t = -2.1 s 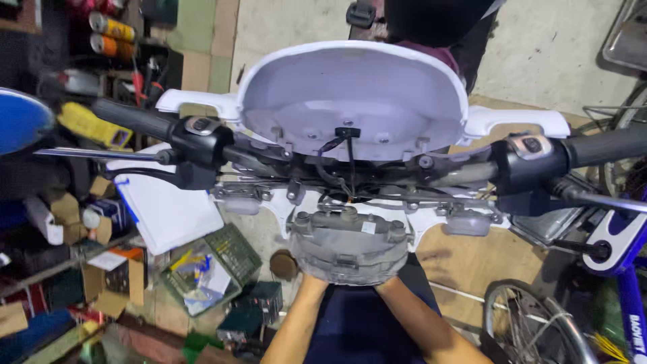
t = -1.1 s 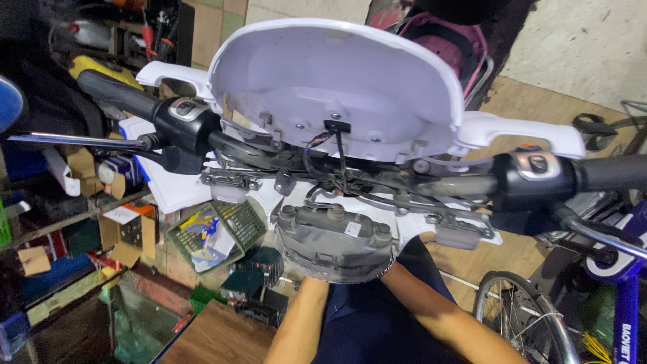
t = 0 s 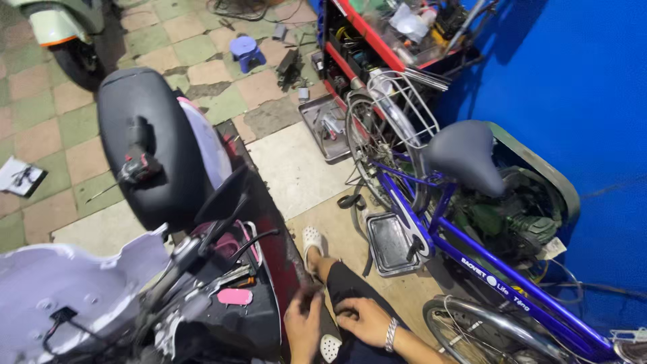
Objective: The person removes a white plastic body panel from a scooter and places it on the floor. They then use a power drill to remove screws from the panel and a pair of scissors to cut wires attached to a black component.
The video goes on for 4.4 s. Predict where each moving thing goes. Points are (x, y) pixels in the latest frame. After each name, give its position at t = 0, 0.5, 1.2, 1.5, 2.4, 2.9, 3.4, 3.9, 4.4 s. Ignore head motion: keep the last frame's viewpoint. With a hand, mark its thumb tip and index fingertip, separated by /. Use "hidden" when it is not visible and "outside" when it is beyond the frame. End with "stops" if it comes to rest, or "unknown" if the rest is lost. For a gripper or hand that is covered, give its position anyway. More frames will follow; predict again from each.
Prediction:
scissors with red and yellow handles: hidden hidden outside outside (300, 68) (220, 213) (148, 287) (149, 301) (143, 300)
left hand: (317, 295)/(317, 287) (382, 78)/(385, 82) outside outside (281, 66)/(276, 67) (167, 337)/outside (172, 354)/outside (68, 361)/outside (122, 296)/(116, 292)
right hand: (339, 319)/(338, 312) (369, 129)/(368, 122) (453, 67)/(462, 61) (469, 72)/(474, 69) (335, 94)/(300, 88) (246, 207)/(211, 202) (171, 285)/(164, 261) (158, 299)/(159, 273) (152, 295)/(145, 282)

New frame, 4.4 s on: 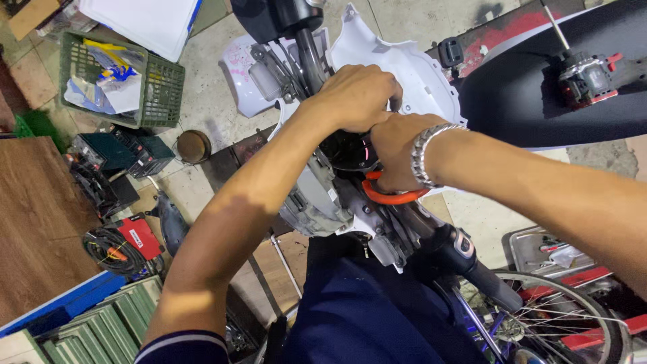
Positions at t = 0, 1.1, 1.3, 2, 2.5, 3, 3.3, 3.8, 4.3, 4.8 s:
scissors with red and yellow handles: (379, 180) (382, 159) (379, 164) (386, 178) (381, 183) (399, 116) (413, 122) (489, 168) (521, 153) outside
left hand: (386, 120)/(392, 106) (370, 106)/(391, 95) (377, 111)/(387, 97) (378, 112)/(385, 94) (383, 110)/(393, 97) (387, 115)/(395, 97) (386, 117)/(394, 103) (400, 115)/(410, 99) (386, 120)/(381, 106) (418, 120)/(397, 114)
right hand: (384, 186)/(400, 163) (386, 173)/(409, 159) (383, 162)/(385, 140) (396, 170)/(389, 144) (385, 172)/(374, 151) (374, 159)/(372, 156) (379, 166)/(376, 163) (487, 189)/(490, 159) (512, 170)/(531, 151) outside

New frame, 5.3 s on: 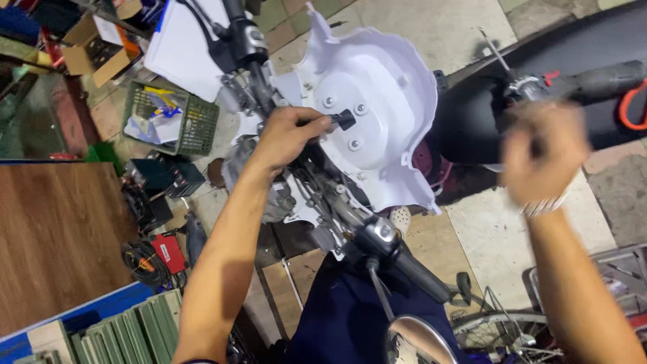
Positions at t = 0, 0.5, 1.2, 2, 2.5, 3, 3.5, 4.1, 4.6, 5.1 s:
white plastic scooter panel: (369, 111) (295, 118) (271, 94) (361, 78) (347, 75) (363, 68) (376, 71) (387, 44) (353, 68) (380, 25)
left hand: (326, 125)/(327, 125) (304, 126)/(311, 125) (306, 135)/(318, 126) (271, 183)/(273, 182) (290, 192)/(294, 191) (293, 194)/(296, 192) (292, 190)/(294, 189) (292, 197)/(295, 196) (302, 208)/(301, 201) (216, 171)/(221, 165)
right hand: (518, 148)/(513, 133) (288, 186)/(289, 156) (320, 182)/(343, 133) (324, 133)/(327, 117) (327, 139)/(331, 127) (330, 148)/(333, 138) (344, 162)/(345, 155) (365, 152)/(361, 156) (356, 162)/(350, 165) (422, 122)/(407, 138)

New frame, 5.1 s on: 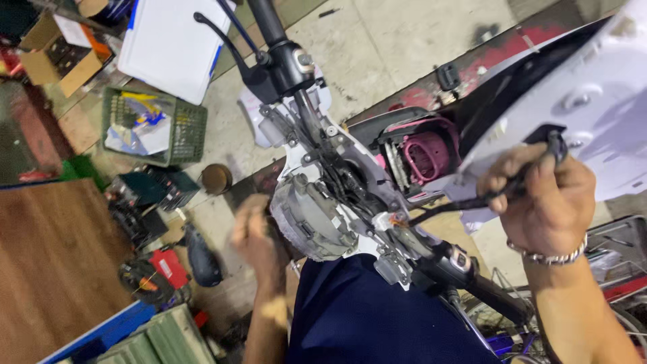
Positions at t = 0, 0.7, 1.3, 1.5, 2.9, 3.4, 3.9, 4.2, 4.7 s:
white plastic scooter panel: (591, 111) (454, 271) outside (237, 342) (265, 317) (363, 280) outside outside (496, 126)
black and red cordless drill: (576, 103) (576, 103) (576, 103) hidden hidden hidden hidden hidden (544, 100)
left hand: (255, 209)/(258, 200) (321, 333)/(326, 266) outside/(209, 341) outside/(206, 342) (207, 360)/(219, 317) (270, 309)/(296, 265) outside (644, 168)/(617, 142) (485, 161)/(457, 142)
right hand: (535, 171)/(507, 183) outside/(353, 350) outside outside outside/(285, 354) outside outside (642, 184)/outside (588, 113)/(587, 84)

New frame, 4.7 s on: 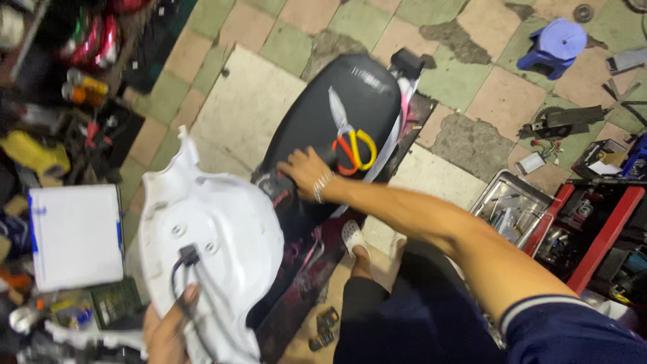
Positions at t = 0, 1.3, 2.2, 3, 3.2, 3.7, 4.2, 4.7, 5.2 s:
white plastic scooter panel: (207, 253) outside (460, 5) (459, 4) (459, 3) (460, 2) (460, 3) outside outside
black and red cordless drill: (278, 187) outside outside outside outside outside outside outside outside
left hand: (191, 294)/(185, 280) outside (466, 17)/(447, 29) (467, 20)/(448, 31) (468, 19)/(449, 29) (467, 16)/(454, 23) (468, 18)/(448, 30) (467, 19)/(465, 11) (458, 9)/(456, 9)
right hand: (301, 186)/(285, 171) outside outside outside outside outside outside outside outside

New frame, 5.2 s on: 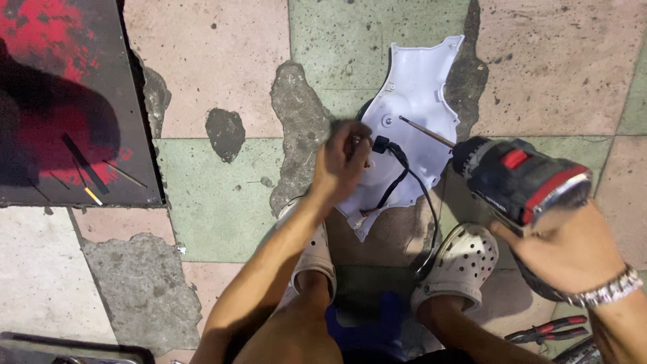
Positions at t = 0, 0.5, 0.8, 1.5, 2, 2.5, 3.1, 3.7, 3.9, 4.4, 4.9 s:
black and red cordless drill: (521, 182) (496, 179) (488, 169) (478, 157) (507, 204) (469, 222) (459, 233) (454, 215) (451, 218) (466, 219) (462, 218)
left hand: (370, 145)/(369, 138) (388, 132)/(391, 116) (388, 131)/(390, 115) (390, 133)/(393, 118) (373, 128)/(374, 133) (388, 160)/(369, 150) (379, 162)/(370, 152) (387, 166)/(385, 146) (388, 170)/(389, 149) stops
right hand: (495, 231)/(507, 212) (466, 218)/(474, 186) (494, 207)/(498, 179) (475, 204)/(494, 190) (486, 240)/(492, 216) (469, 256)/(489, 250) (468, 261)/(477, 224) (468, 247)/(479, 232) (468, 250)/(481, 238) (473, 254)/(490, 249) (466, 251)/(481, 236)

